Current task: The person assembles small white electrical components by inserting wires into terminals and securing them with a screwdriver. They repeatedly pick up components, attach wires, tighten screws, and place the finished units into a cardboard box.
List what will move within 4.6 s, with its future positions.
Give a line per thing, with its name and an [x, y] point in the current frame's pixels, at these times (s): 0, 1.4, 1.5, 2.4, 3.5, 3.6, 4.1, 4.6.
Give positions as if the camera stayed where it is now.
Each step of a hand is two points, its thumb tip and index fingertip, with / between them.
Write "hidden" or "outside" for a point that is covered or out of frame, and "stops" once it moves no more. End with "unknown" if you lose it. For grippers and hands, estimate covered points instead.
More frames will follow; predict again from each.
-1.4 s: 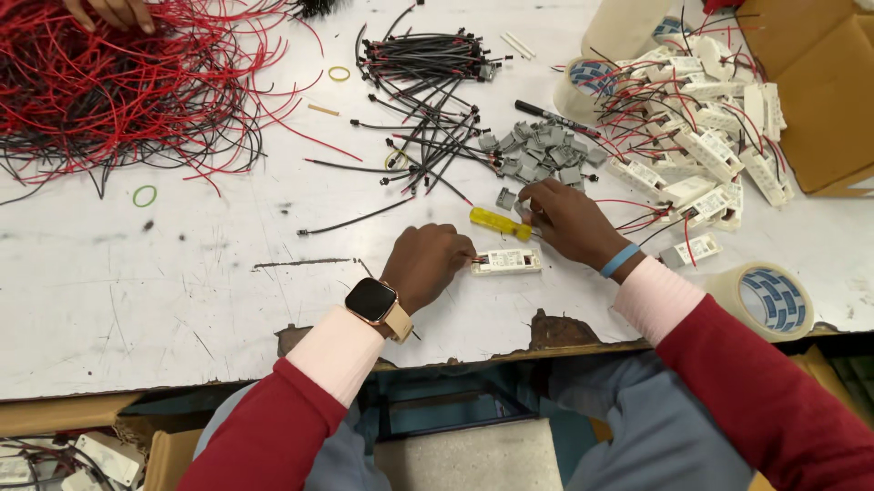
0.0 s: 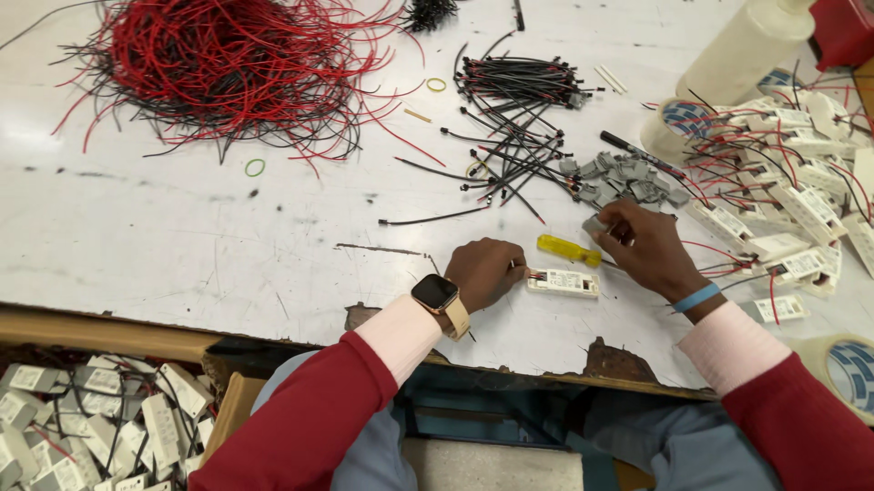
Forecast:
white rectangular electrical component: [563, 282] [555, 280] [559, 279] [553, 286] [557, 230] [572, 244] [605, 243] [595, 261]
grey plastic end cap: hidden [545, 267] [542, 269] [540, 281] [567, 236] [575, 240] [609, 253] [608, 251]
left hand: [526, 272]/[517, 272] [523, 275]/[516, 273] [523, 275]/[515, 274] [525, 273]/[521, 271] [572, 244]/[565, 212] [581, 247]/[572, 212] [622, 268]/[603, 221] [618, 267]/[598, 222]
right hand: [595, 237]/[599, 217] [551, 283]/[554, 265] [548, 284]/[545, 260] [541, 295]/[538, 275] [576, 254]/[585, 217] [587, 248]/[586, 213] [633, 251]/[624, 215] [622, 257]/[609, 221]

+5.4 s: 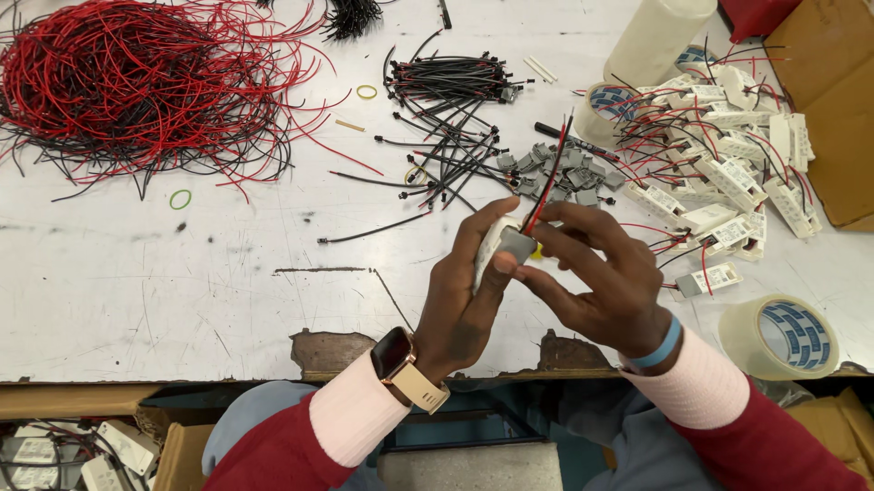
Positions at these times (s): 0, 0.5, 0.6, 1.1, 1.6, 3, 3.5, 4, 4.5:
white rectangular electrical component: [496, 251] [498, 253] [501, 254] [505, 260] [497, 244] [484, 251] [506, 266] [523, 278] [482, 257]
grey plastic end cap: [516, 244] [520, 246] [523, 247] [522, 263] [519, 246] [505, 246] [521, 271] [533, 286] [500, 239]
left hand: [509, 255]/[511, 203] [530, 259]/[513, 217] [533, 264]/[515, 231] [532, 284]/[500, 250] [505, 244]/[511, 233] [533, 286]/[508, 220] [554, 306]/[499, 251] [563, 311]/[507, 263] [479, 226]/[517, 233]
right hand: [516, 266]/[536, 227] [526, 271]/[538, 236] [533, 274]/[536, 229] [533, 268]/[523, 226] [516, 267]/[541, 235] [530, 258]/[512, 219] [535, 268]/[510, 236] [569, 282]/[531, 251] [553, 239]/[513, 218]

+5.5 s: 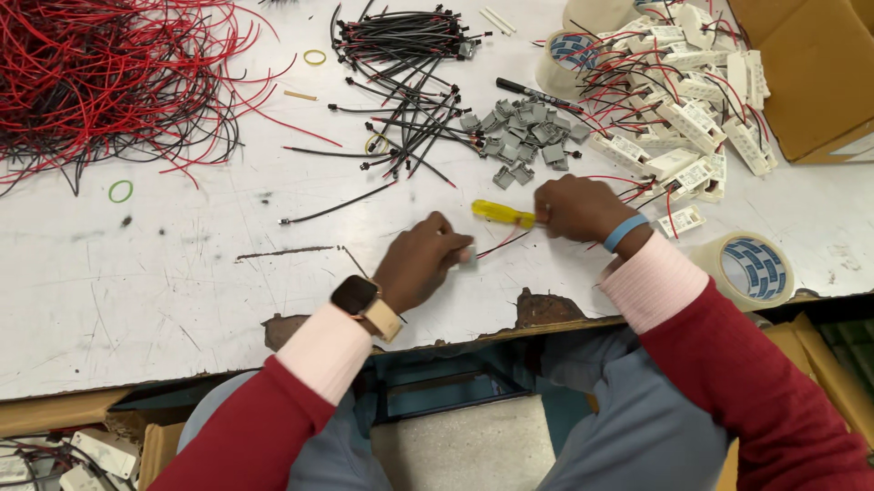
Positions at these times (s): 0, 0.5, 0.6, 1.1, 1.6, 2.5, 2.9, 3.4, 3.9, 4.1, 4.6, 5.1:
yellow-handled screwdriver: [524, 220] [531, 219] [533, 218] [550, 216] [550, 216] hidden hidden [528, 194] [510, 153] [480, 179] [490, 195] [493, 198]
grey plastic end cap: [467, 254] [484, 252] [486, 247] stops
black cable with connector: hidden hidden hidden [447, 166] [466, 189] [459, 199] [428, 219] [406, 259] [409, 264] stops
left hand: [462, 253]/[469, 244] [474, 265]/[470, 244] [476, 261]/[470, 239] [440, 209]/[439, 190] [468, 196]/[471, 167] [468, 211]/[468, 194] [448, 219]/[446, 206] [429, 262]/[426, 259] [419, 269]/[416, 269] stops
right hand: [550, 229]/[546, 218] [467, 193]/[470, 189] [453, 194]/[465, 193] [527, 159]/[533, 160] [500, 186]/[499, 181] [493, 188]/[487, 197] [495, 221]/[496, 221] [535, 209]/[530, 191] [540, 109]/[534, 172] [506, 131]/[508, 195] [487, 160]/[513, 207] [469, 167]/[508, 205]

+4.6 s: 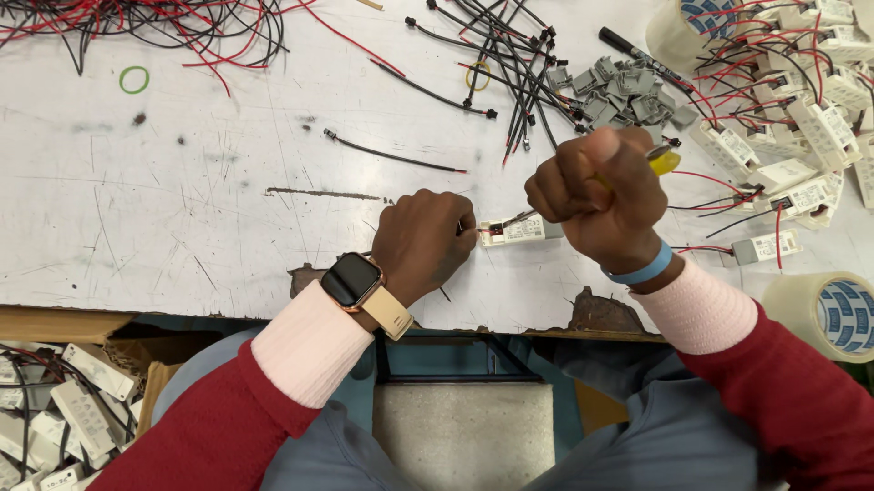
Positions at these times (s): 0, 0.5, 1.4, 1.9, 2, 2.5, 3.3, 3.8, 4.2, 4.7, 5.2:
white rectangular electrical component: [519, 230] [519, 230] [519, 230] [519, 230] [519, 230] [519, 216] [534, 226] [532, 235] [532, 237] [513, 239] [591, 172]
yellow-handled screwdriver: [601, 181] [597, 182] [581, 177] [640, 108] [620, 137] [608, 200] [621, 212] stops
grey plastic end cap: outside outside outside outside outside outside [555, 132] [531, 232] [532, 238] [562, 209] [609, 163]
black cable with connector: [464, 229] [467, 232] [464, 230] [436, 234] [431, 240] [468, 212] [486, 223] [482, 224] [483, 227] [488, 227] [559, 110]
left hand: [472, 237]/[464, 240] [474, 236]/[466, 240] [478, 239]/[466, 241] [470, 227]/[460, 221] [467, 207]/[456, 204] [486, 216]/[482, 211] [499, 223]/[497, 220] [497, 235]/[495, 222] [497, 237]/[494, 225] [492, 236]/[490, 231] [586, 203]/[567, 169]
right hand: [616, 139]/[616, 198] [583, 141]/[609, 193] [556, 151]/[559, 176] [578, 112]/[599, 158] [574, 152]/[607, 169] [587, 177]/[604, 167] [582, 19]/[585, 2] [516, 250]/[531, 228] [518, 255]/[514, 224] [524, 261]/[517, 237] [583, 195]/[616, 175]

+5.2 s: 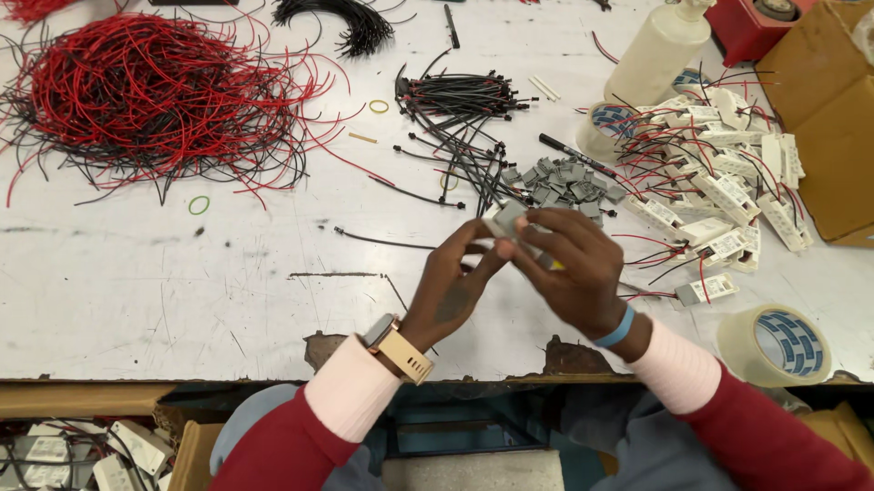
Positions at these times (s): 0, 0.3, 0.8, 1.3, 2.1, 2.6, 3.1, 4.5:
white rectangular electrical component: [511, 228] [497, 222] [509, 253] [515, 259] [509, 266] [519, 269] [513, 276] [503, 282]
grey plastic end cap: [509, 217] [504, 229] [517, 257] [520, 263] [516, 272] [530, 273] [523, 277] [515, 285]
black cable with connector: [478, 188] [425, 164] [530, 186] [644, 209] [627, 192] [685, 239] [661, 222] [632, 254]
left hand: [509, 249]/[499, 229] [511, 245]/[503, 204] [555, 308]/[533, 202] [564, 276]/[532, 216] [546, 281]/[497, 253] [563, 291]/[517, 243] [564, 293]/[530, 230] [560, 301]/[536, 231]
right hand: [507, 244]/[523, 226] [514, 250]/[525, 209] [521, 277]/[516, 230] [542, 267]/[522, 238] [533, 274]/[504, 255] [537, 266]/[521, 251] [534, 281]/[512, 260] [544, 296]/[504, 271]

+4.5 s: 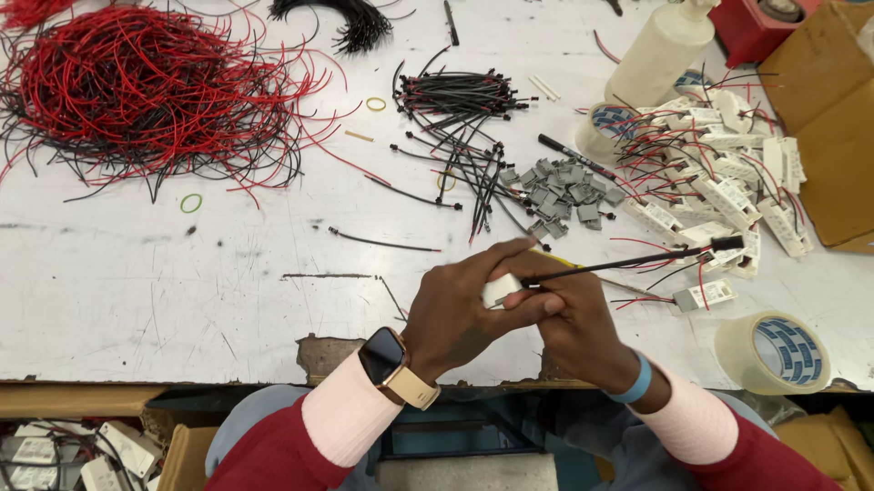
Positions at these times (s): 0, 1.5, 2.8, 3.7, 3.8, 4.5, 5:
white rectangular electrical component: [501, 291] [485, 260] [454, 263] [497, 270] stops
grey plastic end cap: [513, 296] hidden [452, 218] [503, 245] [505, 251] [505, 276] [504, 266]
black cable with connector: [635, 262] [507, 168] [443, 171] [483, 178] [480, 165] [481, 175] [496, 175]
left hand: [561, 311]/[535, 237] [513, 255]/[516, 233] [453, 200]/[477, 220] [511, 247]/[500, 225] [521, 259]/[515, 223] [547, 277]/[532, 227] [546, 273]/[520, 240]
right hand: [544, 302]/[503, 277] [504, 274]/[490, 269] [561, 338]/[548, 303] [514, 245]/[485, 248] [514, 257]/[487, 251] [508, 274]/[493, 264] [501, 293]/[481, 260]

